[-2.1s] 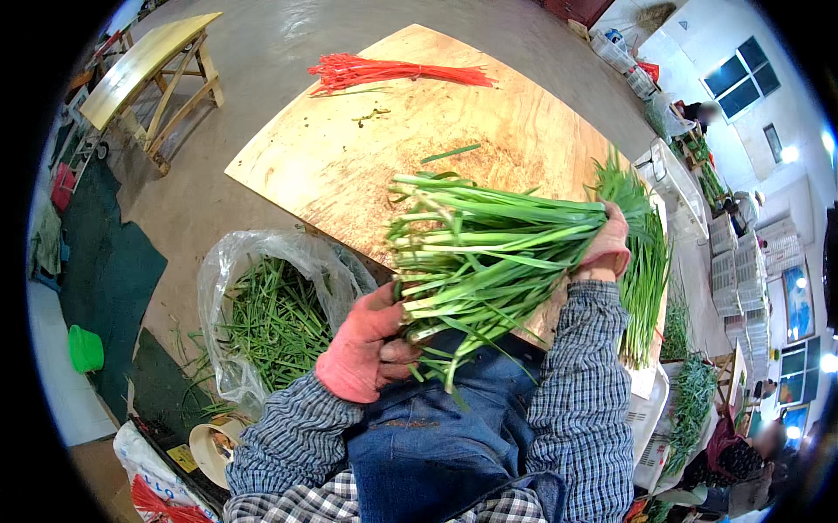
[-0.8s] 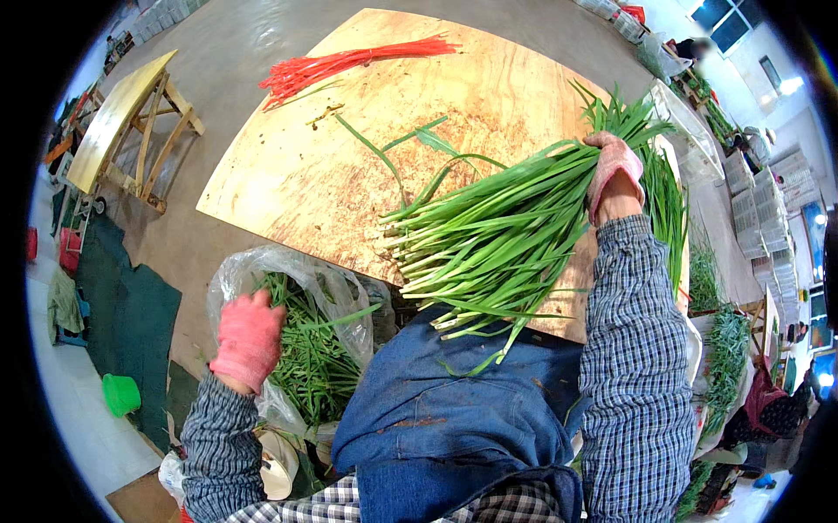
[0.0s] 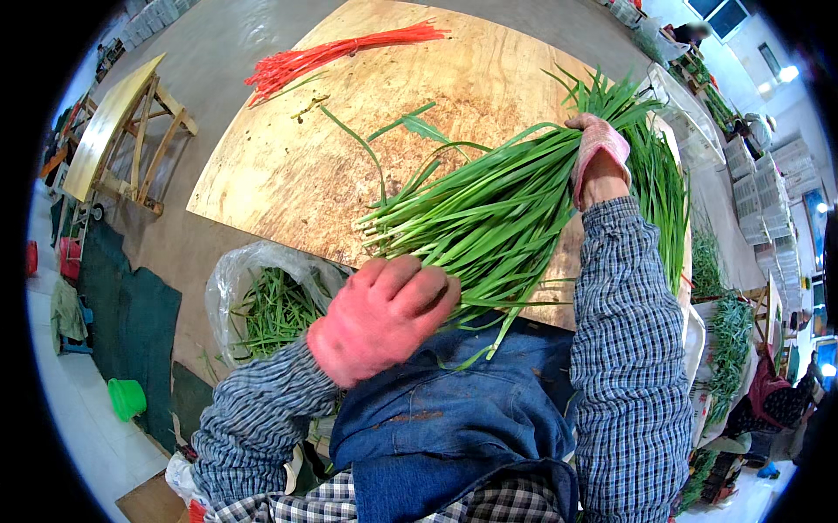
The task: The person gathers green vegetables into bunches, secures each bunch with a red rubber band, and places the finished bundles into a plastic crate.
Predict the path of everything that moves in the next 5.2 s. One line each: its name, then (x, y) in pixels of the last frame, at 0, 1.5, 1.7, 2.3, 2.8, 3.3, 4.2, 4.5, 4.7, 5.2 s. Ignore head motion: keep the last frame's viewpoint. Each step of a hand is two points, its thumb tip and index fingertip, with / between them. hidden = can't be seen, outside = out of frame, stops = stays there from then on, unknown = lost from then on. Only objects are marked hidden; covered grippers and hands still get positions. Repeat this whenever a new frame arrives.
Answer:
bunch of green garlic chives: (508, 207) (504, 212) (499, 213) (490, 200) (500, 184) (504, 172) (507, 185) (511, 182) (514, 180) (527, 184)
left hand: (423, 316)/(441, 293) (368, 406)/(373, 383) (336, 376)/(337, 346) (411, 286)/(409, 271) (295, 327)/(300, 310) (421, 283)/(402, 235) (367, 283)/(393, 237) (379, 272)/(413, 236) (383, 280)/(409, 236) (364, 343)/(372, 328)
right hand: (569, 112)/(571, 122) (575, 123)/(573, 134) (573, 126)/(571, 134) (605, 130)/(590, 129) (620, 134)/(603, 127) (619, 128)/(602, 122) (620, 127)/(599, 116) (621, 130)/(600, 120) (623, 132)/(603, 122) (625, 134)/(606, 126)

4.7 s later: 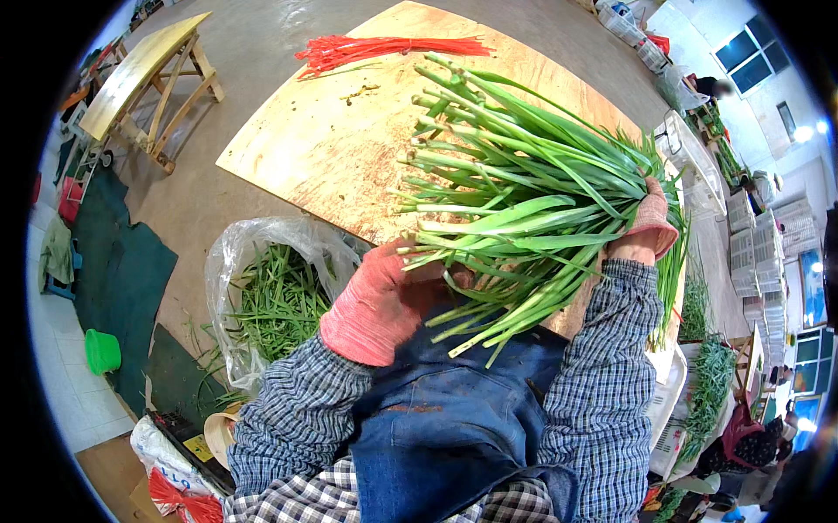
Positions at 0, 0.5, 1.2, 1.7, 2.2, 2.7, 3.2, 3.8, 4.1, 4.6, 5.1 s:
bunch of green garlic chives: (545, 201) (554, 207) (536, 215) (514, 225) (534, 245) (540, 247) (541, 241) (546, 231) (541, 232) (539, 230) (534, 233)
left hand: (434, 260)/(458, 227) (401, 318)/(410, 306) (409, 301)/(416, 286) (403, 232)/(413, 201) (274, 295)/(274, 266) (379, 334)/(373, 314) (257, 344)/(250, 335) (392, 307)/(377, 309) (388, 282)/(375, 289) (282, 308)/(275, 300) (433, 303)/(431, 272)
right hand: (647, 175)/(631, 163) (648, 177)/(632, 168) (632, 171)/(618, 166) (623, 159)/(611, 159) (628, 168)/(621, 176) (631, 166)/(623, 171) (638, 166)/(631, 174) (646, 154)/(640, 163) (649, 155)/(644, 166) (642, 169)/(633, 173) (636, 170)/(629, 174)

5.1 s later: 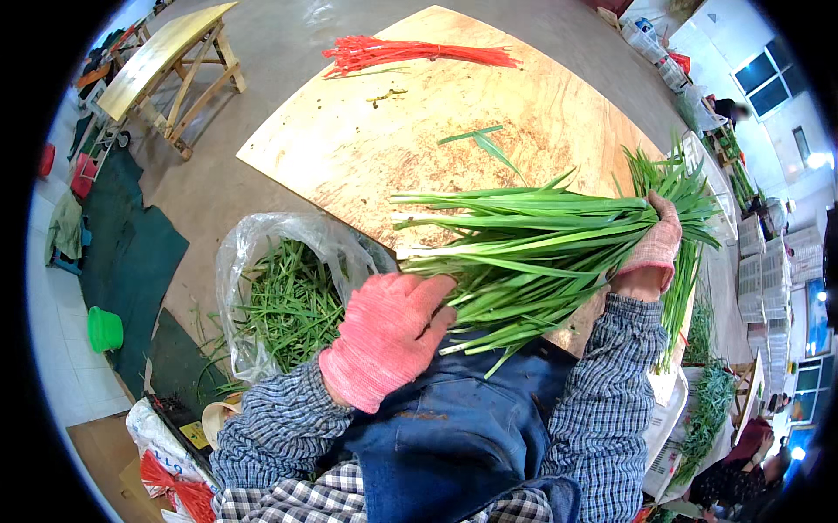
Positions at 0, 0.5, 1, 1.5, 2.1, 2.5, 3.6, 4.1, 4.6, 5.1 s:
bunch of green garlic chives: (550, 248) (549, 249) (544, 245) (556, 244) (554, 252) (557, 257) (546, 259) (586, 248) (584, 251) (576, 255)
left hand: (446, 313)/(447, 282) (472, 327)/(473, 305) (355, 335)/(368, 321) (436, 275)/(437, 266) (460, 296)/(481, 273) (458, 300)/(484, 281) (414, 328)/(424, 310) (308, 351)/(306, 322) (476, 307)/(471, 273) (425, 253)/(425, 230)
right hand: (655, 192)/(647, 196) (656, 195)/(648, 198) (657, 204)/(645, 199) (659, 203)/(644, 196) (655, 205)/(645, 203) (657, 205)/(647, 202) (648, 201)/(638, 201) (670, 212)/(658, 205) (672, 201)/(661, 209) (668, 205)/(662, 216)

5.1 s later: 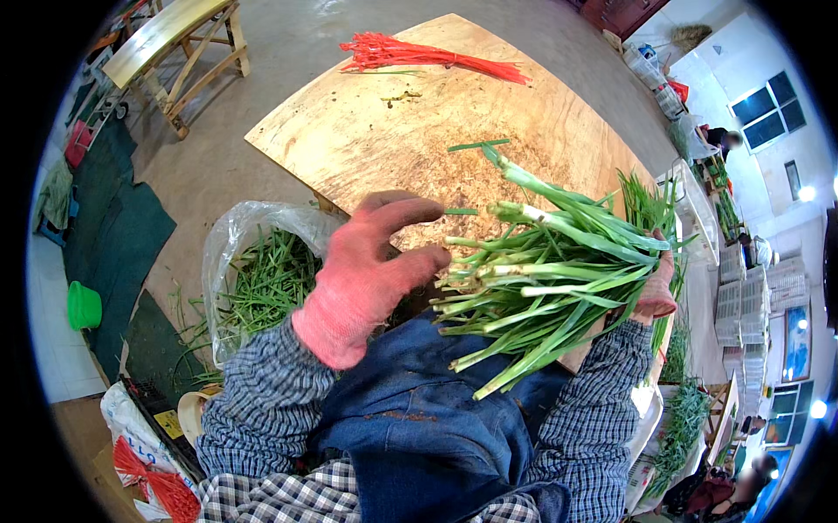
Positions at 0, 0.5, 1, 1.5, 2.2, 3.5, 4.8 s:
bunch of green garlic chives: (566, 268) (570, 285) (556, 275) (557, 276) (552, 279) (560, 281) (534, 278)
left hand: (437, 255)/(435, 232) (390, 344)/(403, 335) (472, 321)/(459, 273) (528, 333)/(539, 266) (435, 335)/(445, 313) (488, 353)/(510, 303) (465, 330)/(465, 328)
right hand: (657, 227)/(651, 237) (667, 232)/(656, 229) (656, 221)/(646, 227) (659, 226)/(652, 235) (662, 235)/(653, 242) (647, 230)/(640, 235) (639, 205)/(638, 199)

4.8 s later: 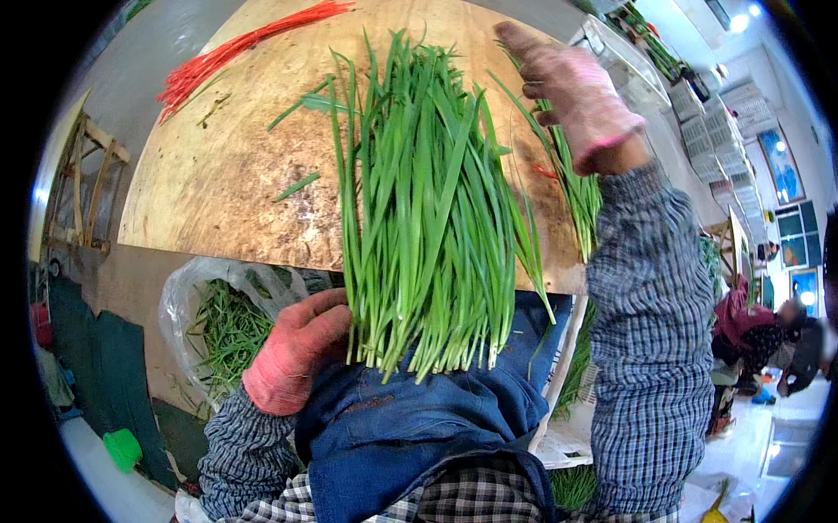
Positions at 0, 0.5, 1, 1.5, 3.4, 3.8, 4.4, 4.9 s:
bunch of green garlic chives: (422, 209) (422, 209) (422, 209) (422, 212) (475, 180) (501, 131) (403, 163) (302, 195)
left hand: (350, 314)/(367, 303) (345, 324)/(330, 290) (388, 323)/(378, 269) (357, 304)/(340, 274) (500, 306)/(484, 296) (509, 312)/(505, 308) (390, 393)/(395, 352) (371, 401)/(376, 381)
right hand: (505, 62)/(514, 59) (534, 300)/(550, 288) (497, 317)/(502, 310) (518, 325)/(505, 318) (502, 327)/(493, 294) (509, 326)/(502, 290) (471, 372)/(455, 291) (352, 334)/(342, 313)

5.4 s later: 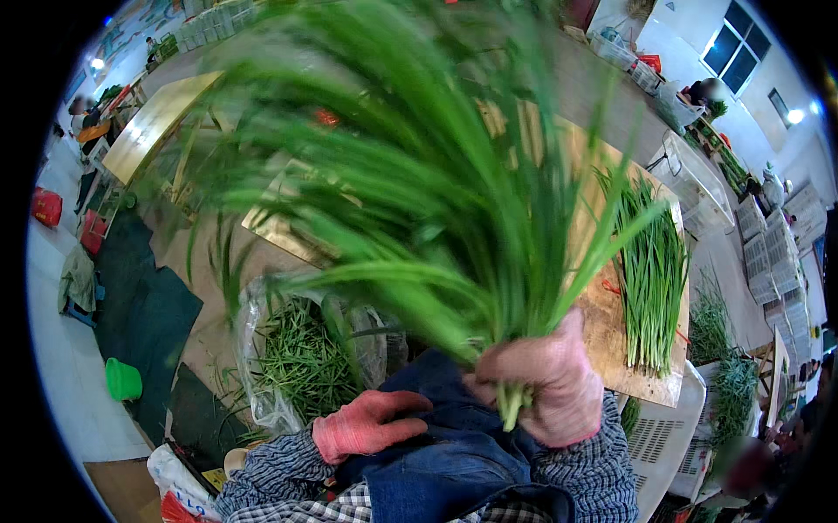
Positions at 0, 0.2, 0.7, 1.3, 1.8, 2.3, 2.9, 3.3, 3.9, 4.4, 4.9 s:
bunch of green garlic chives: (452, 196) (522, 226) (498, 278) (469, 302) (485, 305) (660, 168) (615, 188) (690, 220) (654, 274) (659, 277) (648, 277)
left hand: (419, 430)/(427, 410) (430, 406)/(436, 395) (487, 349)/(483, 314) (454, 367)/(455, 348) (484, 385)/(478, 339) (618, 275)/(601, 192) (575, 286)/(575, 245) (697, 271)/(690, 256) (674, 311)/(660, 305) (669, 281)/(648, 287) (632, 280)/(615, 266)
right hand: (472, 362)/(462, 329) (510, 341)/(497, 336) (448, 410)/(442, 388) (430, 424)/(413, 402) (483, 336)/(475, 328) (620, 242)/(639, 192) (575, 271)/(591, 238) (694, 233)/(674, 232) (664, 283)/(656, 292) (673, 292)/(688, 297) (633, 309)/(669, 298)

